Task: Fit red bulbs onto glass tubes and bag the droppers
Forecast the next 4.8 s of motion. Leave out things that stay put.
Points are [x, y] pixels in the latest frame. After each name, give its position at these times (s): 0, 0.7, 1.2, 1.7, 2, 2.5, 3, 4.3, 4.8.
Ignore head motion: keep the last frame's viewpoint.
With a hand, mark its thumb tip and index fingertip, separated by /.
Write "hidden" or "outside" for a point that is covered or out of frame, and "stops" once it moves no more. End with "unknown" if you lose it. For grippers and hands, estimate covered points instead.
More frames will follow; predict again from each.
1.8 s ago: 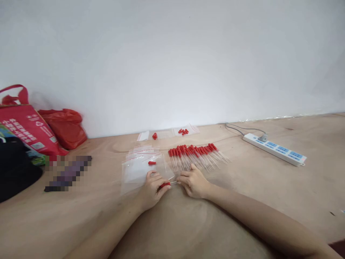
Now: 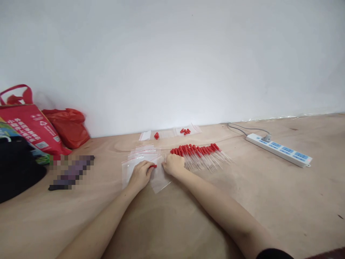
red rubber bulb: [154, 166] [161, 170] [166, 174] [167, 178] [168, 179] [168, 181] [169, 171] hidden hidden
clear glass tube: hidden [182, 166] [177, 174] [177, 176] [177, 177] [177, 180] [179, 171] hidden hidden
clear zip bag: [160, 177] [160, 177] [160, 177] [160, 177] [160, 177] [160, 177] [160, 177] [160, 178] [168, 191]
left hand: [152, 167]/[155, 167] [163, 171]/[165, 171] [168, 175]/[169, 176] [169, 178]/[171, 180] [170, 179]/[170, 181] [171, 181]/[171, 184] [166, 176]/[167, 171] [163, 184]/[167, 175] [158, 189]/[165, 183]
right hand: [163, 163]/[168, 162] [185, 167]/[181, 165] [183, 177]/[179, 177] [183, 178]/[178, 178] [186, 176]/[178, 178] [180, 180]/[180, 182] [185, 172]/[182, 172] [186, 190]/[182, 180] [186, 187]/[182, 176]

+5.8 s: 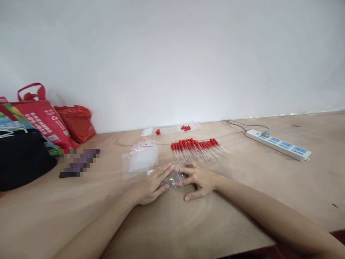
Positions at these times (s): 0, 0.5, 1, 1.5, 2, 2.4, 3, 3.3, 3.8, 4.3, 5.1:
clear zip bag: [170, 177] [175, 178] [174, 178] [176, 176] stops
glass dropper with red bulb: hidden hidden [195, 144] [197, 160] [186, 167] [178, 177] stops
glass dropper with red bulb: hidden hidden hidden hidden hidden hidden hidden [183, 149] [193, 139] [198, 161] [176, 175]
left hand: [167, 186]/[173, 167] [168, 183]/[173, 170] [168, 184]/[172, 171] [169, 181]/[172, 169] [168, 182]/[171, 173] [169, 189]/[174, 174] [166, 189]/[172, 179] [166, 189]/[172, 179] [167, 189]/[172, 179] [166, 188]/[172, 175] [167, 188]/[170, 171]
right hand: [188, 203]/[174, 187] [190, 155]/[190, 157] [191, 136]/[193, 138] [204, 147]/[204, 150] [192, 161]/[195, 160] [185, 177]/[189, 173] [193, 156]/[191, 158] [181, 145]/[184, 144] [189, 138]/[191, 139] [203, 153]/[206, 151] [190, 165]/[187, 167]

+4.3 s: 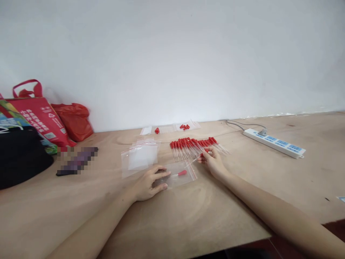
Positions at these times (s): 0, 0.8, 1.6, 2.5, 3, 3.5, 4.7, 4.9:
glass dropper with red bulb: [197, 159] [175, 172] stops
glass dropper with red bulb: hidden hidden [192, 142] [181, 168] [177, 170] stops
glass dropper with red bulb: hidden hidden hidden hidden hidden [186, 145] [196, 157] [196, 158]
right hand: [202, 150]/[205, 149] [190, 163]/[186, 164] [192, 142]/[194, 132] [187, 165]/[189, 163] [191, 154]/[189, 155] [185, 148]/[183, 142] [195, 155]/[202, 153] [195, 157]/[201, 156]

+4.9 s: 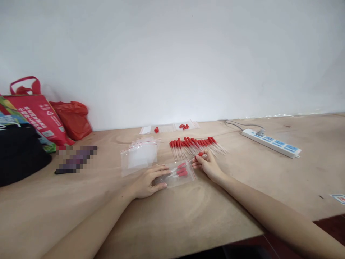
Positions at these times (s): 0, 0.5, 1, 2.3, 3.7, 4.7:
glass dropper with red bulb: [196, 157] [181, 168] [176, 168] [175, 170] [176, 171] hidden
glass dropper with red bulb: hidden hidden hidden [184, 140] [190, 160] hidden
right hand: [194, 156]/[201, 155] [185, 167]/[187, 166] [184, 167]/[186, 165] [186, 145]/[184, 136] [194, 156]/[199, 155] [187, 153]/[188, 154]

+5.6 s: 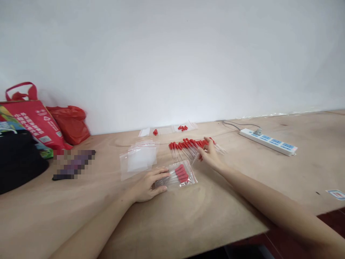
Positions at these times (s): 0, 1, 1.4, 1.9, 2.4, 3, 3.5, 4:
glass dropper with red bulb: [199, 153] [199, 158] [198, 160] [187, 166] [177, 172] [175, 174] [175, 176] hidden
right hand: [198, 149]/[203, 138] [196, 155]/[202, 152] [194, 158]/[201, 154] [189, 165]/[194, 160] [185, 169]/[185, 169] [185, 169]/[190, 170] [187, 174]/[187, 173] [186, 169]/[189, 167]

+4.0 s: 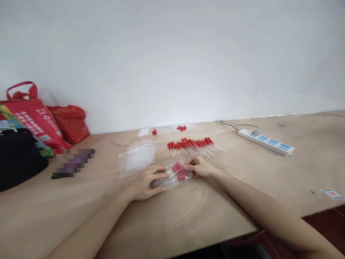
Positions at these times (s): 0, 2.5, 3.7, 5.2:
clear zip bag: [173, 176] [158, 155] stops
glass dropper with red bulb: hidden [199, 165] [181, 167] [176, 174]
right hand: [184, 168]/[187, 167] [198, 151]/[197, 153] [187, 162]/[189, 161] [182, 140]/[183, 140]

